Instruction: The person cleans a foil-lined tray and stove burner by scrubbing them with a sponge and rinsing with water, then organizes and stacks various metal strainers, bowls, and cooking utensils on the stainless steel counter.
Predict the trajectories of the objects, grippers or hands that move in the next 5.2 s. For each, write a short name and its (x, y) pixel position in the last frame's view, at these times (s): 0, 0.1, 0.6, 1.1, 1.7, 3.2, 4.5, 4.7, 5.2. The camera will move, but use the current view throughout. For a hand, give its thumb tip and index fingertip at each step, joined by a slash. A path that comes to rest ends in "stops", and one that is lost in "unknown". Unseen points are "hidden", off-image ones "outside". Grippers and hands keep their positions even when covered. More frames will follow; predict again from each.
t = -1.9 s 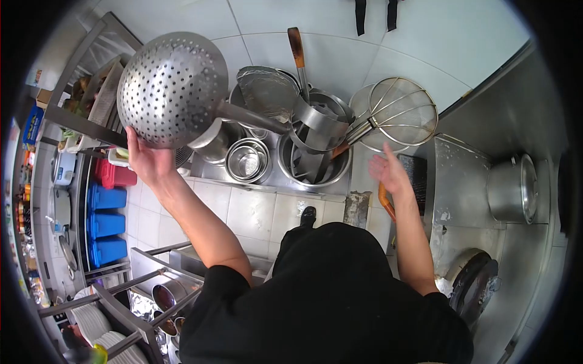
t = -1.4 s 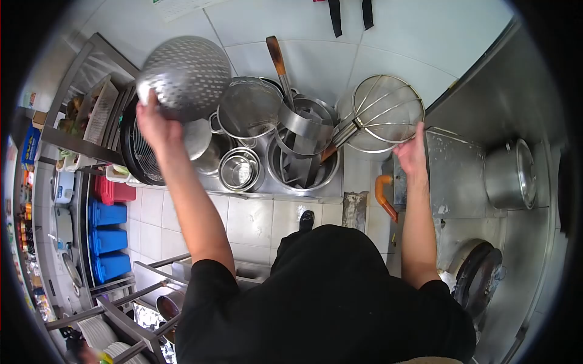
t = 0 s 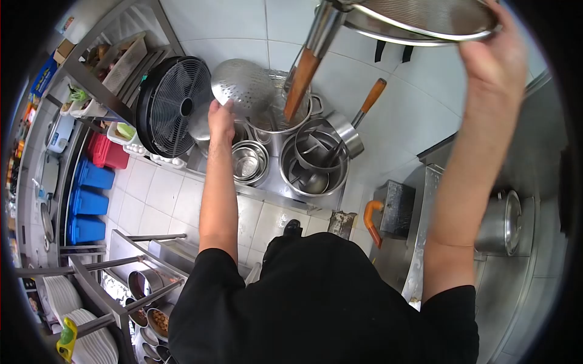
perforated steel skimmer: (241, 86) (243, 87) (233, 84) (227, 85) stops
wire spider strainer with wooden handle: (414, 13) (376, 12) (264, 48) (199, 100) (195, 121) stops
round fine-mesh strainer: (410, 27) (376, 26) (281, 60) (270, 56) stops
steel ladle with wooden handle: (349, 130) (349, 130) (349, 130) (353, 118) (355, 119) (339, 118) (292, 90) (285, 107) (280, 151)
wide steel ring mold: (343, 135) (343, 135) (344, 134) (344, 134) (338, 126) (339, 131) (315, 165) stops
rectangular steel molds: (316, 150) (316, 150) (316, 150) (316, 150) (316, 150) (316, 150) (330, 154) (367, 143) (277, 88)
left hand: (231, 99)/(228, 95) (233, 100)/(230, 94) (234, 102)/(228, 100) (240, 115)/(235, 113) (282, 138)/(267, 127) (342, 111)/(335, 125) (298, 72)/(291, 87) (294, 97)/(288, 113) (291, 143)/(290, 158)

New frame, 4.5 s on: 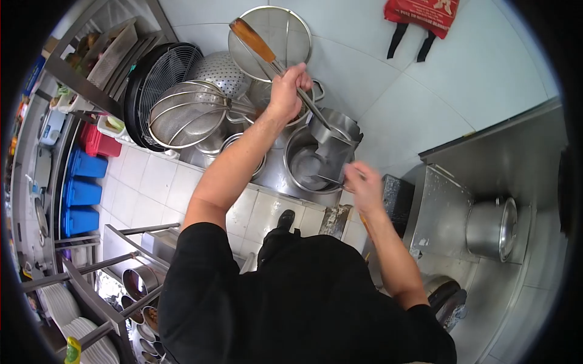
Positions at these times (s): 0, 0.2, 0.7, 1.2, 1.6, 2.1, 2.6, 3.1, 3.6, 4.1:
steel ladle with wooden handle: (296, 88) (289, 108) (282, 158) (279, 153) (239, 143) (308, 131) (307, 57) (256, 83) stops
wide steel ring mold: (337, 129) (337, 129) (337, 129) (337, 129) (337, 129) (337, 129) (337, 129) (314, 165) (317, 155) (316, 156)
rectangular steel molds: (333, 159) (378, 155) (278, 83) (274, 112) stops
left hand: (302, 65)/(294, 82) (296, 94)/(288, 111) (290, 144)/(289, 160) (287, 139)/(285, 155) (226, 127)/(237, 144) (290, 162)/(295, 136) (291, 172)/(288, 165) (317, 159)/(318, 147) (325, 158)/(320, 139) (317, 152)/(309, 141)
right hand: (346, 168)/(346, 176) (425, 161)/(418, 160) (292, 64)/(295, 75) (293, 97)/(294, 98) (359, 141)/(342, 152) (359, 59)/(355, 78) (301, 21)/(302, 39) (314, 102)/(317, 108) (336, 155)/(342, 148) (339, 149)/(341, 140)

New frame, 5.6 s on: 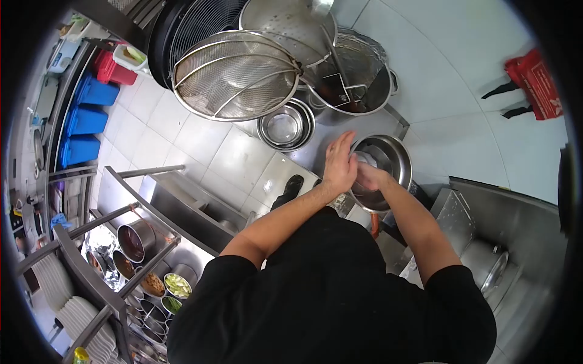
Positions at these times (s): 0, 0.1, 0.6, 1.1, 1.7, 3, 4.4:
steel ladle with wooden handle: (332, 53) (332, 53) (332, 53) (332, 53) (332, 53) (346, 37) (350, 45)
wide steel ring mold: (372, 171) (372, 170) (365, 169) (363, 171) (416, 145) (356, 58) (356, 58)
steel ring mold: hidden hidden hidden hidden (409, 160) (351, 78) (351, 78)
large round steel pot: (379, 173) (380, 173) (387, 175) (386, 177) (381, 176) (381, 176) (441, 209)
left hand: (354, 157)/(352, 133) (353, 156)/(353, 133) (357, 156)/(355, 135) (355, 156)/(353, 137) (365, 95)/(355, 71) (348, 12)/(315, 13) (293, 156)/(281, 133)
right hand: (348, 162)/(339, 165) (346, 167)/(339, 168) (342, 168)/(339, 173) (347, 163)/(339, 168) (429, 158)/(427, 156) (409, 59)/(404, 62) (451, 243)/(443, 230)

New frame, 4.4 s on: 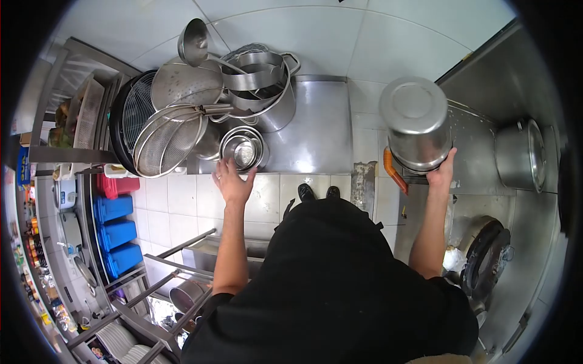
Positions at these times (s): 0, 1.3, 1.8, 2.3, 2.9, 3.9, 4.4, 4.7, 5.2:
large round steel pot: (416, 123) (316, 119) stops
nested stack of small steel pots: (242, 149) (241, 160) (252, 152) (415, 150) (440, 145) (298, 111) (262, 149) stops
left hand: (252, 169)/(231, 158) (263, 174)/(250, 177) (275, 178)/(259, 180) (407, 172)/(405, 159) (423, 126)/(429, 131) (265, 115)/(278, 104) (234, 136)/(245, 136) unknown
right hand: (454, 148)/(439, 141) (343, 139)/(351, 127) (349, 122)/(350, 114) (406, 142)/(389, 135) (455, 152)/(446, 143) (441, 128)/(430, 127) (435, 175)/(429, 176) (430, 224)/(424, 225) (417, 244)/(413, 243)

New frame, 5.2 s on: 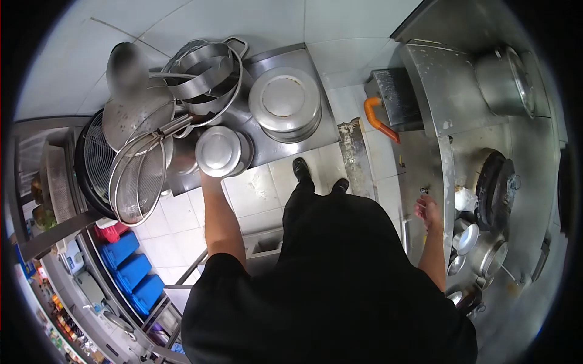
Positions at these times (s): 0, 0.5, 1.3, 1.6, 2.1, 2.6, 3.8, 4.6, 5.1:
large round steel pot: (285, 104) (285, 104) (285, 104) (285, 104) (285, 104) (285, 104) (286, 115) (291, 114) (291, 114)
nested stack of small steel pots: (240, 146) (240, 146) (220, 151) (215, 152) (215, 152) (226, 151) (218, 149) (223, 153) (223, 153)
right hand: (425, 196)/(421, 195) (399, 173)/(396, 174) (225, 150)/(233, 127) (218, 151)/(226, 129) (215, 151)/(223, 130) (211, 124)/(207, 113) (281, 120)/(280, 91) (436, 216)/(444, 213) (439, 228)/(444, 227)

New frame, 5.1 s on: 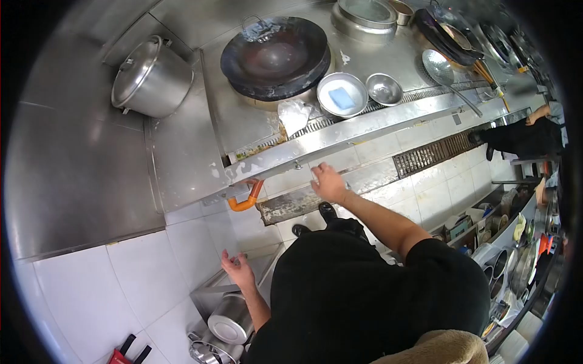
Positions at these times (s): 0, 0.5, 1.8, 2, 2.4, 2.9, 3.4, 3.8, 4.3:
black wok: (274, 56) (274, 56) (272, 55) (274, 55) (255, 21) (238, 5) (184, 100) (166, 157) (170, 151)
left hand: (240, 255)/(224, 251) (222, 243)/(210, 239) (204, 185)/(200, 182) (211, 173)/(207, 171) (201, 176)/(197, 172) (196, 200)/(191, 197) (185, 223)/(179, 220) (203, 233)/(199, 230) (208, 222)/(202, 218)
right hand: (315, 183)/(316, 171) (275, 179)/(275, 162) (267, 93)/(265, 79) (270, 75)/(276, 73) outside outside (118, 97)/(124, 90) (151, 189)/(159, 183) (227, 147)/(222, 136)

